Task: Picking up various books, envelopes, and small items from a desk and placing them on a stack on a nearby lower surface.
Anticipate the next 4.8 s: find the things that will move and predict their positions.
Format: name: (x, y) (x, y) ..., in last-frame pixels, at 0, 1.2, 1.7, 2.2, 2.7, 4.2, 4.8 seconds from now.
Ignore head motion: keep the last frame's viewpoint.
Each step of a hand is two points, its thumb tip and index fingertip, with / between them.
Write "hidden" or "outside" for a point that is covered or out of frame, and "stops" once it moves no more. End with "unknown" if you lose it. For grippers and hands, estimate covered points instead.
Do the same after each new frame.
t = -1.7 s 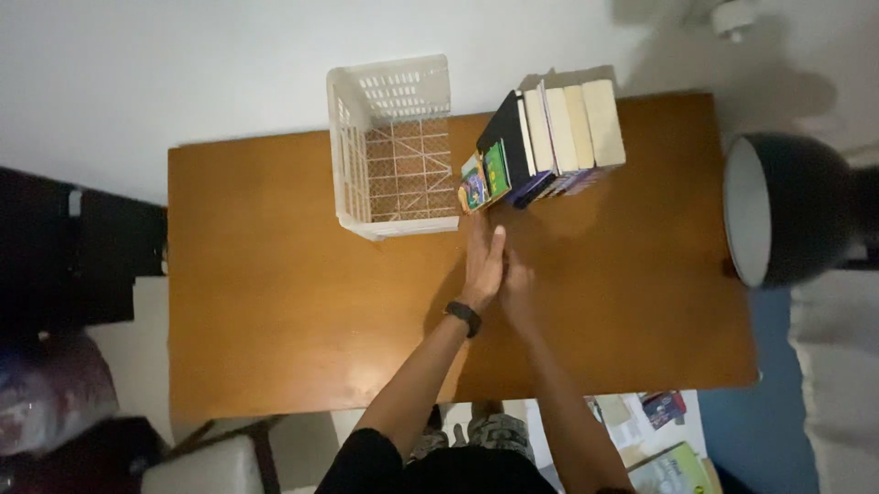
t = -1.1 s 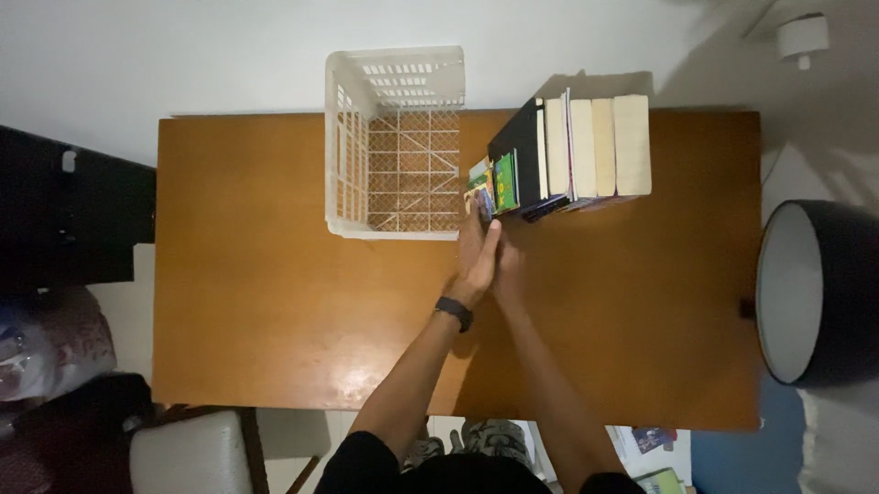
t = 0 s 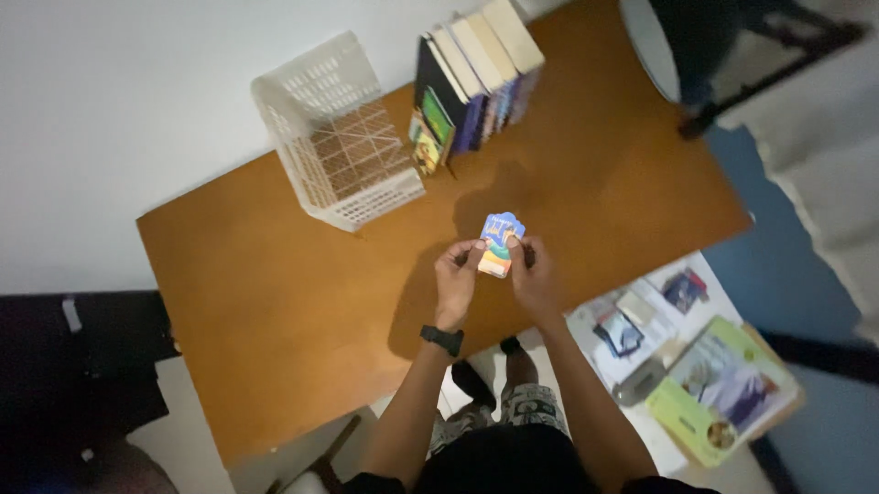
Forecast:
blue and orange patterned envelope: (500, 244) (695, 291) stops
yellow cartoon envelope: (427, 154) (427, 154) (427, 154) (427, 154) (427, 154) (482, 215) (637, 332)
left hand: (481, 245)/(485, 245) (651, 340)/(651, 336) (639, 342)/(642, 331) (549, 332)/(550, 325) (469, 240)/(449, 226) (466, 222)/(471, 219) (624, 339)/(619, 347)
right hand: (511, 245)/(510, 254) (697, 305)/(699, 309) (687, 315)/(697, 310) (592, 342)/(593, 327) (483, 267)/(480, 252) (493, 217)/(494, 222) (643, 361)/(636, 358)

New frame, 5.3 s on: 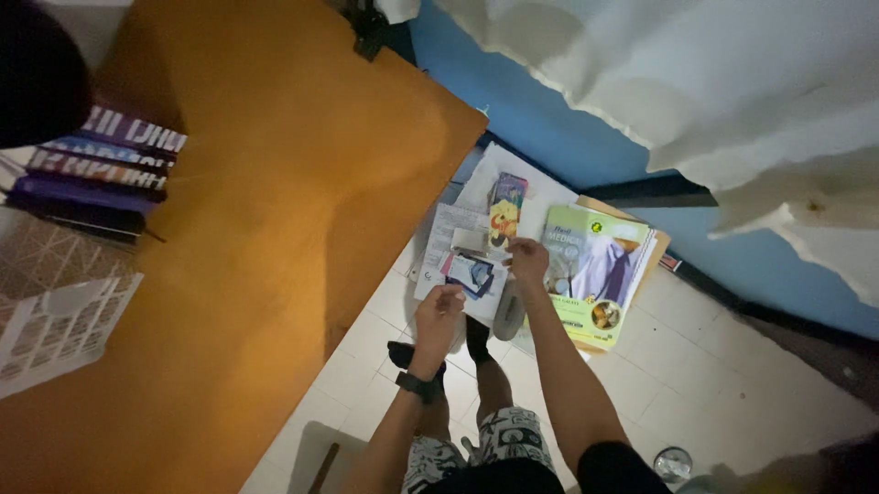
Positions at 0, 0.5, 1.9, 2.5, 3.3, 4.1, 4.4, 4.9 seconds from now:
yellow cartoon envelope: (504, 224) (489, 200) stops
teal and purple envelope: (141, 228) (141, 228) (141, 228) (141, 237) (341, 240) (507, 207) stops
left hand: (460, 297)/(460, 291) (446, 294)/(445, 283) (63, 243)/(61, 236) (90, 248)/(79, 241) (318, 260)/(324, 257) (460, 288)/(460, 281) (454, 289)/(454, 281) (368, 307)/(368, 297)
right hand: (514, 241)/(508, 242) (514, 228)/(518, 223) (169, 262)/(168, 241) (170, 260)/(170, 240) (343, 267)/(348, 253) (512, 224)/(518, 213) (514, 227)/(523, 215) (431, 287)/(428, 275)

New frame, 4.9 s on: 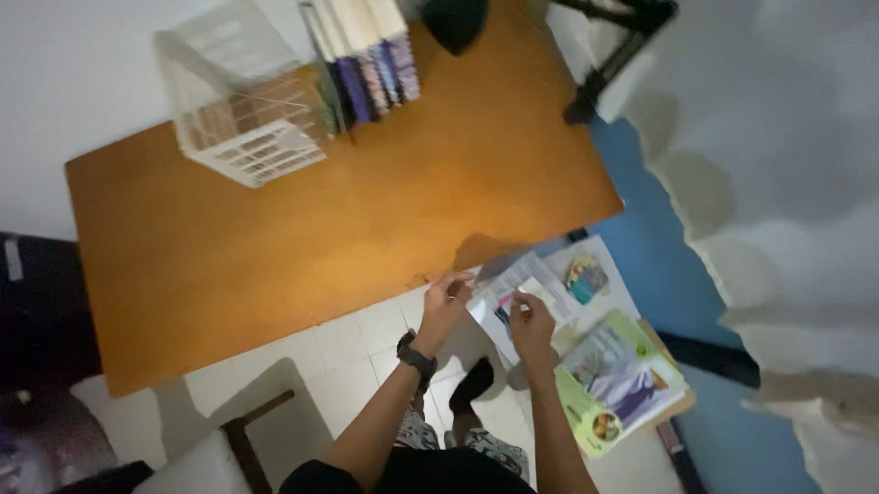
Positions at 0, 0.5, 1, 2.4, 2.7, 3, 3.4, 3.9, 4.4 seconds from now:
dark green envelope: (334, 126) (334, 126) (334, 126) (383, 169) (445, 209) (541, 274) (581, 287) (574, 269) (574, 269)
left hand: (470, 285)/(472, 279) (345, 195)/(345, 188) (322, 118)/(315, 115) (357, 158)/(362, 156) (425, 201)/(430, 206) (516, 275)/(519, 266) (534, 314)/(534, 306) (528, 295)/(530, 285) (342, 168)/(338, 162)
right hand: (516, 304)/(517, 294) (408, 240)/(404, 228) (350, 149)/(354, 138) (380, 160)/(383, 163) (454, 217)/(457, 217) (544, 297)/(549, 293) (586, 305)/(589, 297) (569, 301)/(577, 291) (404, 221)/(402, 207)

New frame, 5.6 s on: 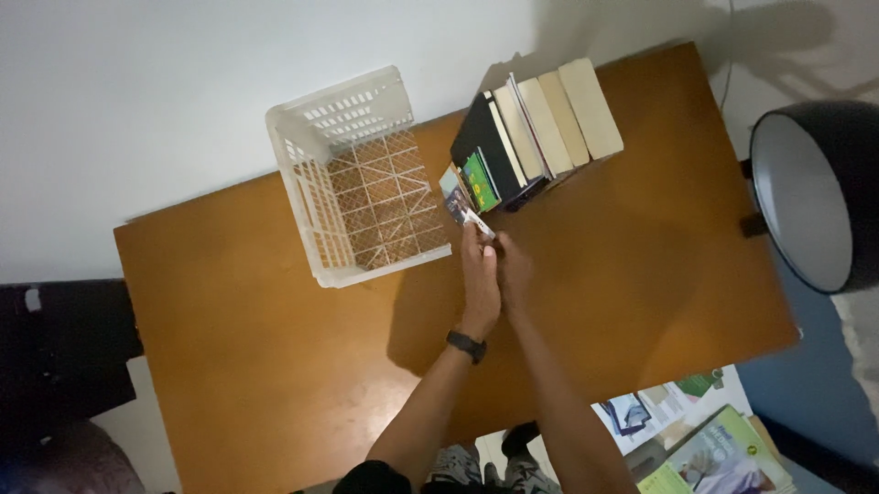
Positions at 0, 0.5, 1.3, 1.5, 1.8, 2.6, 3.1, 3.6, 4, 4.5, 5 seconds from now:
white envelope with brown animal: (477, 222) (579, 317) (708, 391) (699, 376) (693, 374) (693, 374) (693, 374) (693, 374) (693, 374) (693, 374) hidden
dark picture card: (455, 200) (455, 200) (455, 200) (455, 200) (455, 200) (455, 200) (455, 201) (473, 225) (570, 318) (709, 426) (673, 362)
left hand: (487, 249)/(469, 220) (570, 316)/(569, 317) (693, 457)/(692, 444) (680, 446)/(678, 438) (690, 450)/(686, 437) (491, 246)/(465, 224) (478, 218)/(457, 196) (482, 233)/(467, 209) (571, 317)/(569, 320) (708, 455)/(703, 439) (667, 451)/(666, 440)
right hand: (491, 241)/(495, 243) (589, 315)/(588, 308) (705, 401)/(713, 392) (686, 391)/(703, 383) (686, 407)/(698, 398) (513, 275)/(516, 258) (476, 235)/(482, 227) (490, 245)/(492, 236) (591, 326)/(595, 317) (724, 454)/(725, 445) (679, 383)/(682, 374)

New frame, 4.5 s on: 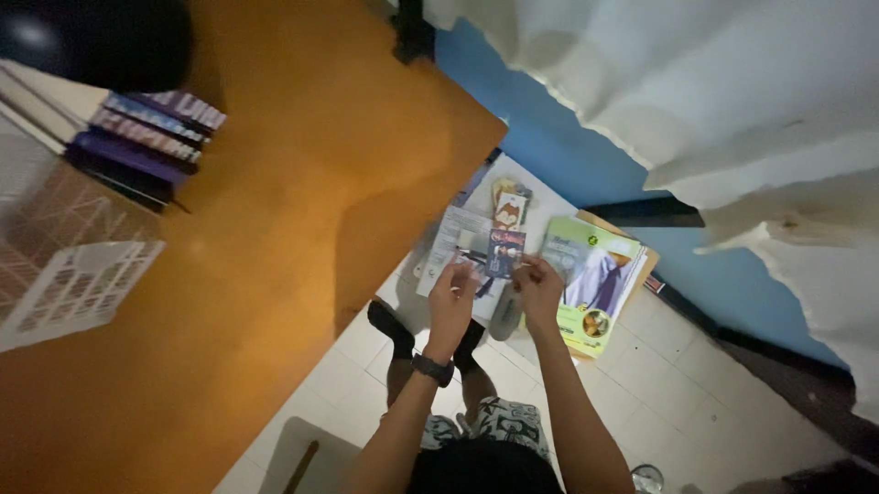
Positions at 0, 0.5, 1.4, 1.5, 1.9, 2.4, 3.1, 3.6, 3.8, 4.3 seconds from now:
dark picture card: (505, 254) (502, 221) (502, 219) (502, 219) (502, 219) (502, 219) (502, 219) (502, 219) (502, 219) hidden
pale green envelope: (150, 192) (150, 192) (150, 192) (150, 192) (150, 192) (152, 199) (275, 241) (468, 272) (502, 253) (492, 214)
left hand: (474, 278)/(472, 267) (459, 296)/(458, 287) (210, 275)/(204, 264) (168, 264)/(166, 255) (127, 209)/(123, 203) (139, 215)/(132, 206) (229, 245)/(237, 237) (447, 273)/(444, 269) (464, 284)/(457, 270) (439, 294)/(431, 279)
right hand: (518, 268)/(517, 261) (511, 235)/(513, 226) (308, 281)/(300, 270) (274, 269)/(264, 255) (187, 227)/(190, 216) (183, 222)/(183, 208) (275, 235)/(283, 235) (484, 278)/(489, 268) (520, 257)/(524, 248) (518, 232)/(529, 217)

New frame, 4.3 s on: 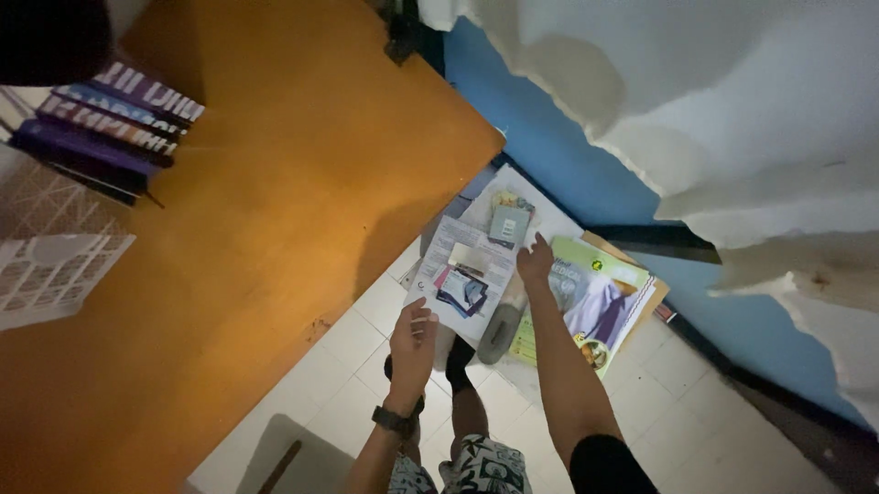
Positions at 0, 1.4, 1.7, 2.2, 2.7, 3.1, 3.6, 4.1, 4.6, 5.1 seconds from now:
black, white and tan card packet: hidden (41, 187) (105, 198) (126, 218) (189, 230) (349, 252) (499, 238) (489, 222) stops
left hand: (434, 318)/(427, 300) (50, 212)/(71, 193) (90, 221)/(101, 207) (131, 234)/(127, 220) (165, 244)/(165, 234) (331, 270)/(333, 269) (446, 298)/(443, 282) (449, 293)/(448, 281) (256, 271)/(257, 254) (82, 197)/(91, 188)
right hand: (524, 246)/(537, 230) (177, 212)/(173, 195) (171, 217)/(179, 213) (145, 223)/(160, 221) (214, 229)/(223, 225) (373, 284)/(379, 267) (518, 258)/(522, 248) (511, 249)/(516, 238) (329, 268)/(325, 257) (165, 207)/(168, 192)

